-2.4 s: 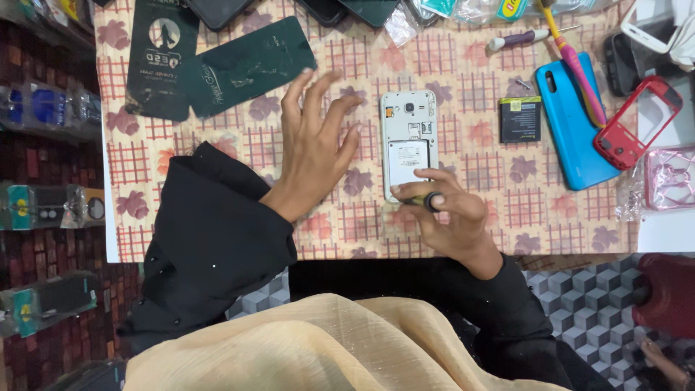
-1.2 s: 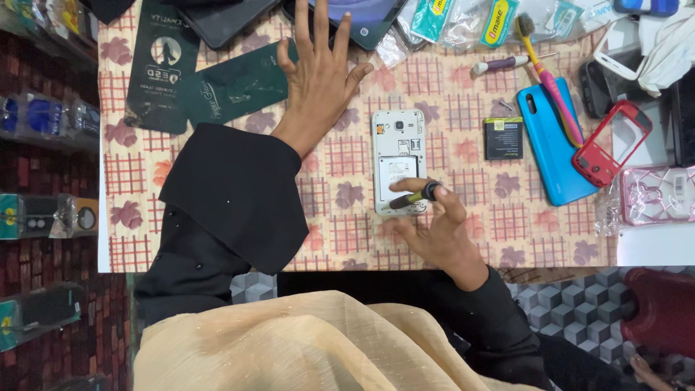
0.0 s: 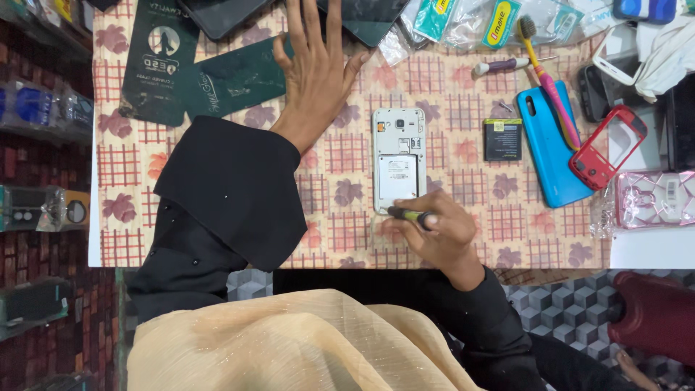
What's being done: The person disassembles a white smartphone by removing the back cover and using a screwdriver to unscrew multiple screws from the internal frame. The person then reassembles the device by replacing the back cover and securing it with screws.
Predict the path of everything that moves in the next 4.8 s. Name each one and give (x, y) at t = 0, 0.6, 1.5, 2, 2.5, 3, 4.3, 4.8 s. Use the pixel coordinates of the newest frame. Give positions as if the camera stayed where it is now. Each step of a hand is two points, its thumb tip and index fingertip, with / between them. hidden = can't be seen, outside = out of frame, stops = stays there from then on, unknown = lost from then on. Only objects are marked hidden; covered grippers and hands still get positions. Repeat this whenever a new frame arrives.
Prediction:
black and yellow-green screwdriver: (412, 216) (416, 202) (416, 203) (406, 200) (473, 110) (468, 131) (463, 108) (465, 103)
left hand: (364, 52)/(333, 3) (386, 136)/(390, 102) (392, 168)/(394, 107) (391, 178)/(388, 95) (389, 175)/(385, 99) (392, 166)/(388, 119) stops
right hand: (392, 214)/(427, 208) (403, 207)/(435, 190) (399, 210)/(433, 195) (393, 220)/(423, 184) (447, 125)/(509, 86) (453, 145)/(501, 114) (445, 126)/(491, 98) (453, 117)/(498, 84)

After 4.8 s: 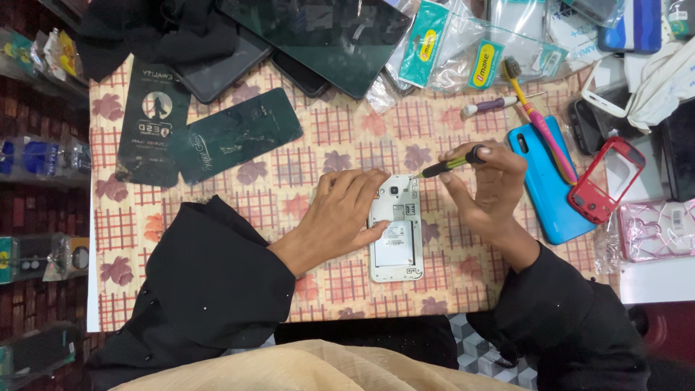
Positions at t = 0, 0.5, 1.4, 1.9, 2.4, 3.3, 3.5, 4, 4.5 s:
black and yellow-green screwdriver: (451, 164) (453, 159) (442, 175) (441, 174) (435, 170) (436, 164) (441, 170) stops
left hand: (385, 225)/(383, 175) (386, 226)/(383, 176) (386, 233)/(381, 177) (401, 235)/(388, 172) outside (407, 368)/(412, 340) (412, 301)/(371, 239) (387, 295)/(404, 209) (383, 287)/(404, 208)
right hand: (441, 174)/(480, 149) (432, 175)/(487, 146) (432, 183)/(465, 167) (424, 181)/(455, 159) (425, 184)/(452, 163) (425, 176)/(455, 150) (426, 176)/(463, 155) (429, 184)/(458, 164) (418, 188)/(457, 163)

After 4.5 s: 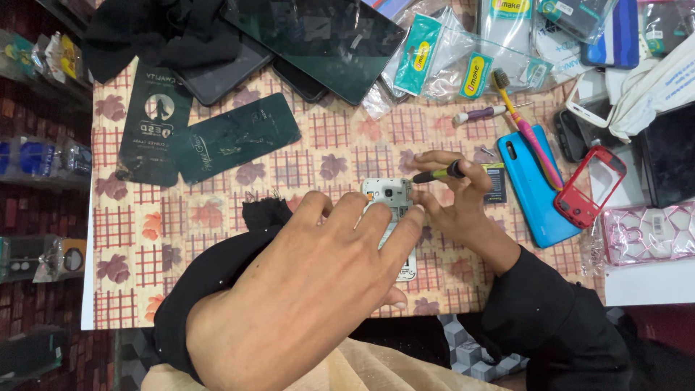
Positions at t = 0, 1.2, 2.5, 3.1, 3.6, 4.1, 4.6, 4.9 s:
black and yellow-green screwdriver: (438, 174) (432, 192) (427, 188) (426, 183) (429, 180) (426, 187) (422, 186) (440, 186)
left hand: (383, 286)/(404, 209) (373, 288)/(398, 213) (379, 292)/(404, 250) (391, 245)/(407, 208) (388, 220)/(382, 167) (387, 223)/(382, 166) (388, 222)/(385, 179) (385, 220)/(383, 175)
right hand: (415, 190)/(455, 166) (407, 204)/(452, 185) (411, 195)/(449, 174) (419, 193)/(449, 172) (423, 192)/(450, 168) (408, 194)/(446, 173) (416, 194)/(440, 173) (418, 195)/(465, 175)

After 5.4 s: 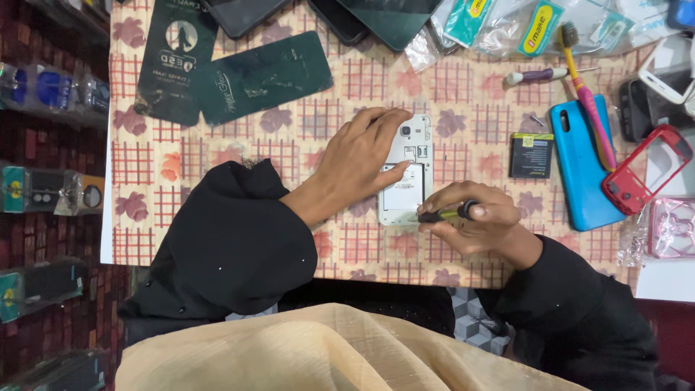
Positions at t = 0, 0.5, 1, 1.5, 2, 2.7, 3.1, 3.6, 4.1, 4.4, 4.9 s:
black and yellow-green screwdriver: (447, 214) (440, 220) (430, 221) (430, 228) (429, 223) (431, 231) (431, 234) (431, 236) (427, 235) (431, 222) (460, 238)
left hand: (405, 167)/(406, 114) (403, 168)/(404, 115) (402, 167)/(404, 116) (402, 168)/(404, 117) (402, 168)/(403, 117) (402, 168)/(402, 118) (401, 168)/(402, 117) (403, 168)/(403, 118) (404, 168)/(403, 118) (397, 189)/(405, 162) (398, 227)/(395, 216)
right hand: (424, 230)/(470, 204) (419, 236)/(459, 216) (418, 231)/(443, 221) (422, 237)/(441, 225) (427, 246)/(450, 225) (422, 237)/(443, 227) (436, 234)/(448, 229) (428, 253)/(437, 242) (426, 257)/(445, 235) (424, 253)/(453, 237) (450, 245)/(490, 247)

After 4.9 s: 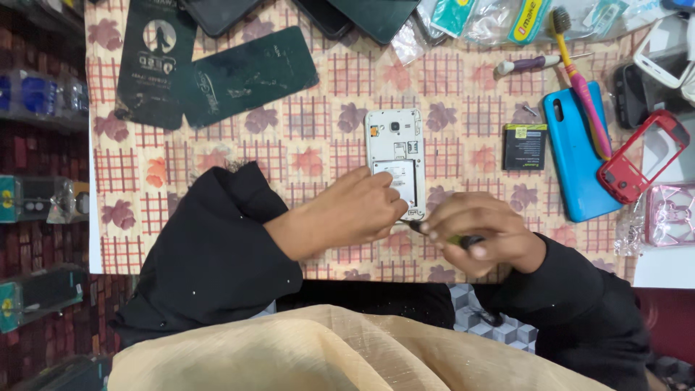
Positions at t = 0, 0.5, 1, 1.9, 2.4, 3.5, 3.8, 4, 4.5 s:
black and yellow-green screwdriver: (447, 236) (489, 220) (487, 214) (451, 228) (437, 229) (434, 230) (433, 232) (430, 232) (436, 230)
left hand: (389, 223)/(386, 213) (380, 219)/(388, 205) (388, 224)/(385, 216) (385, 226)/(389, 208) (384, 224)/(389, 207) (386, 226)/(389, 206) (386, 227)/(390, 206) (388, 227)/(392, 207) (410, 196)/(412, 206)
right hand: (439, 241)/(476, 245) (467, 218)/(534, 226) (464, 213)/(534, 220) (441, 233)/(468, 219) (430, 235)/(450, 221) (430, 237)/(446, 226) (439, 236)/(443, 235) (439, 243)/(446, 240) (437, 232)/(452, 228)

